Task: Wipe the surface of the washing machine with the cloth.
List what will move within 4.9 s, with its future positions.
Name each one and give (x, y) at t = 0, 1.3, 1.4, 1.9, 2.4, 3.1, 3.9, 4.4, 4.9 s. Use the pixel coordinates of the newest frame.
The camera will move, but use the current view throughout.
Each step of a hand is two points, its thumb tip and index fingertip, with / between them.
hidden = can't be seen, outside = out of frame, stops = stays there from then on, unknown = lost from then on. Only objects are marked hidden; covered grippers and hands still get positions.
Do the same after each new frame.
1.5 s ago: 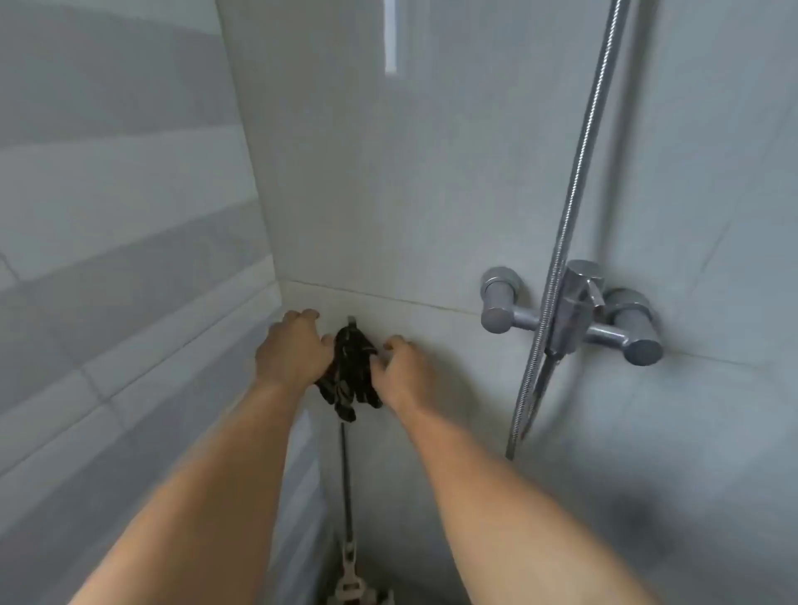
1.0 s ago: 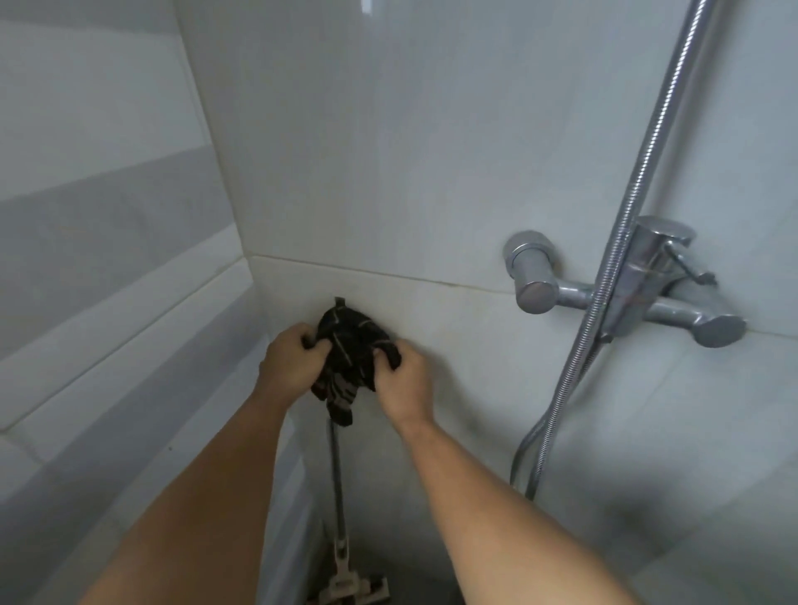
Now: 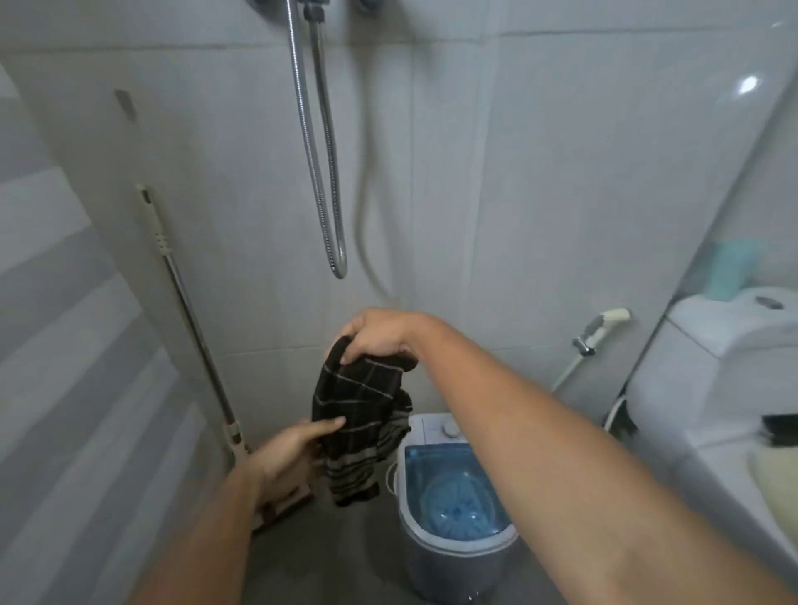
dark plaid cloth: (363, 418) (465, 483) (474, 480) (487, 480) (475, 476) (467, 494) (407, 419) (409, 410) (413, 408)
left hand: (351, 426)/(359, 423) (416, 418)/(452, 434) (434, 428)/(455, 429) (463, 436)/(434, 413) (464, 430)/(468, 435) (424, 432)/(437, 449) (391, 486)/(395, 476) (395, 490)/(398, 470) (396, 488)/(395, 468)
right hand: (345, 362)/(333, 359) (489, 440)/(490, 432) (493, 439)/(493, 425) (488, 460)/(486, 440) (481, 437)/(468, 445) (483, 458)/(443, 471) (407, 422)/(406, 411) (415, 415)/(416, 404) (418, 413)/(418, 403)

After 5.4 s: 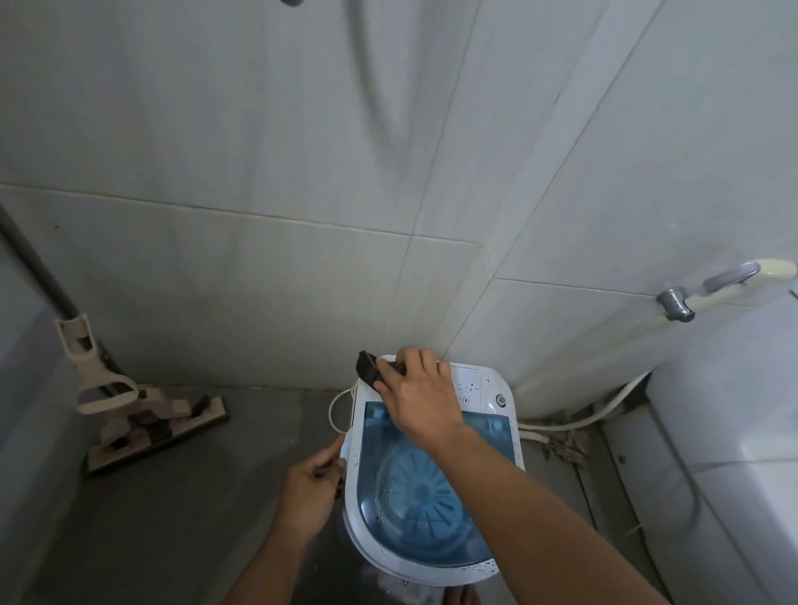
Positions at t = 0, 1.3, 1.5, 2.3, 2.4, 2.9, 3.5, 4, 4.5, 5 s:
dark plaid cloth: (372, 369) (390, 366) (384, 370) (371, 377) (347, 394) (356, 398) (484, 375) (500, 357) (468, 396) (466, 377)
right hand: (381, 382)/(386, 360) (392, 390)/(397, 365) (396, 387)/(397, 362) (376, 400)/(377, 373) (356, 418)/(351, 394) (369, 409)/(361, 393) (488, 393)/(485, 370) (510, 369)/(503, 351) (473, 422)/(463, 397) (474, 401)/(466, 375)

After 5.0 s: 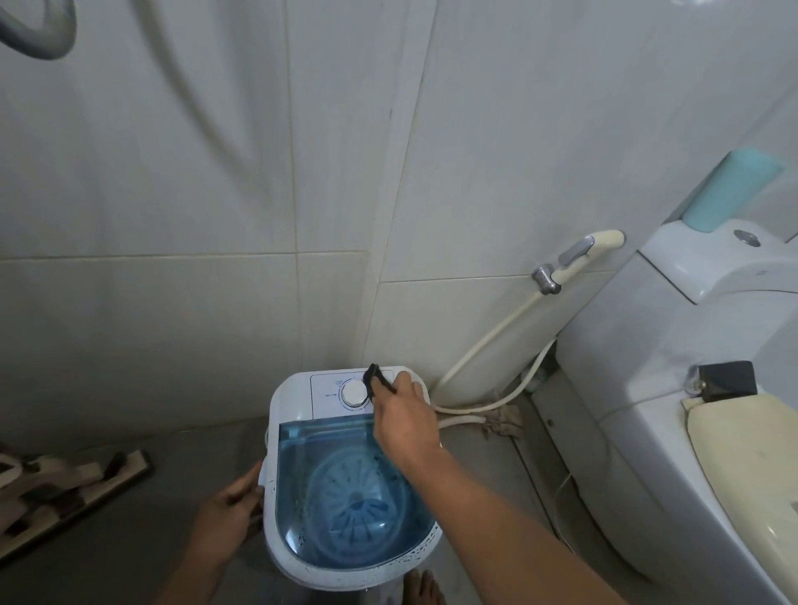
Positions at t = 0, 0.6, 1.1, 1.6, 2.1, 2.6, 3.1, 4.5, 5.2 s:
dark plaid cloth: (375, 379) (409, 369) (381, 370) (428, 392) (448, 473) (450, 425) (452, 516) (407, 541) (282, 565)
right hand: (385, 401)/(376, 377) (411, 386)/(408, 364) (396, 389)/(385, 367) (424, 367)/(419, 357) (443, 430)/(440, 415) (442, 389)/(439, 376) (448, 479)/(439, 452) (402, 584)/(404, 533) outside/(283, 565)

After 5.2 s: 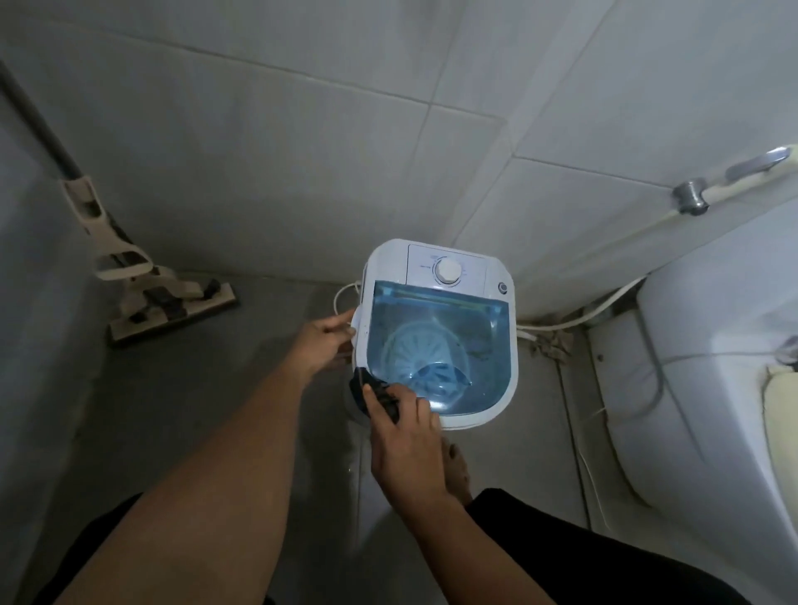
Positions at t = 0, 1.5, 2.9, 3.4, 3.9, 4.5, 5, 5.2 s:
dark plaid cloth: (370, 392) (361, 387) (457, 319) (522, 322) (381, 360) (430, 384) (379, 359) (481, 365)
right hand: (383, 441)/(371, 392) (378, 407)/(354, 385) (446, 348)/(457, 319) (520, 341)/(524, 317) (385, 396)/(381, 355) (421, 413)/(423, 381) (385, 380)/(378, 350) (486, 328)/(485, 310)

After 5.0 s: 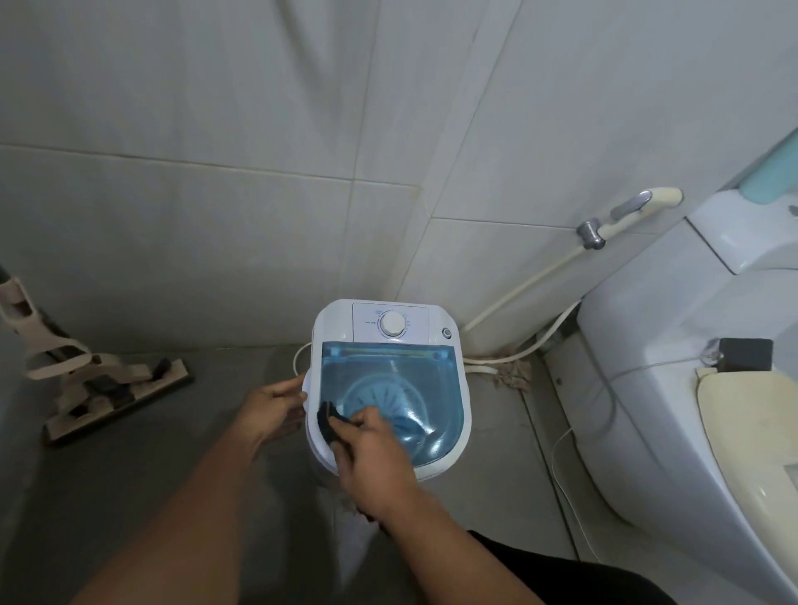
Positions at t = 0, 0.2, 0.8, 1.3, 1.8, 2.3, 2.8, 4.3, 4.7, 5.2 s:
dark plaid cloth: (330, 422) (431, 412) (345, 354) (352, 296) (298, 389) (317, 348) (316, 398) (433, 396) (420, 438) (459, 417)
right hand: (337, 443)/(328, 413) (431, 375)/(428, 358) (346, 378)/(344, 350) (356, 315)/(354, 294) (313, 400)/(296, 380) (334, 368)/(319, 344) (339, 416)/(314, 389) (449, 413)/(437, 386) (415, 470)/(415, 433) (458, 437)/(466, 404)

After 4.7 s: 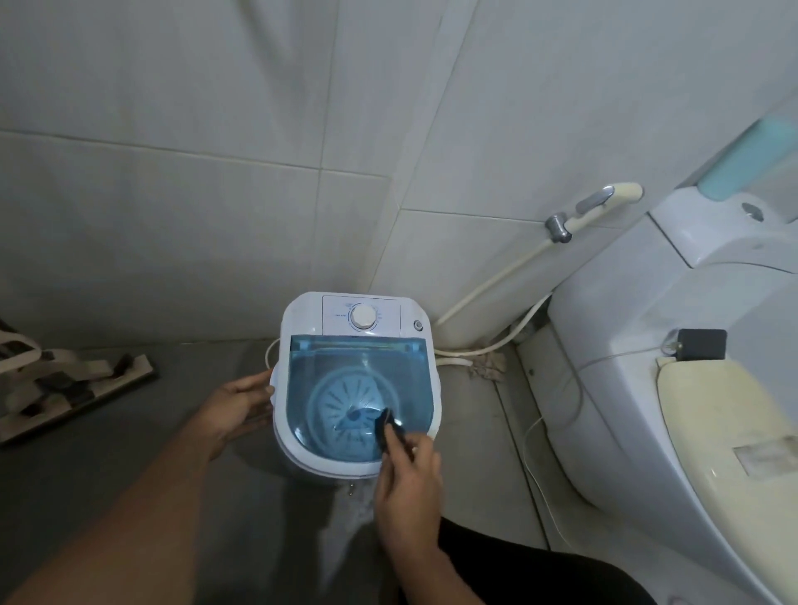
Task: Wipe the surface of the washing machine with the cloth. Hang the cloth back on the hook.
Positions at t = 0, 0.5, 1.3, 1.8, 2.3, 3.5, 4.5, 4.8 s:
dark plaid cloth: (389, 429) (429, 408) (394, 374) (284, 326) (265, 304) (292, 484) hidden hidden
left hand: (274, 392)/(280, 372) (274, 392)/(279, 373) (272, 391)/(279, 371) (272, 390)/(278, 372) (273, 392)/(278, 376) (263, 395)/(281, 401) unknown
right hand: (384, 461)/(385, 424) (428, 428)/(436, 395) (395, 368)/(403, 348) (295, 342)/(288, 318) (284, 324)/(271, 300) (262, 430)/(268, 370) unknown

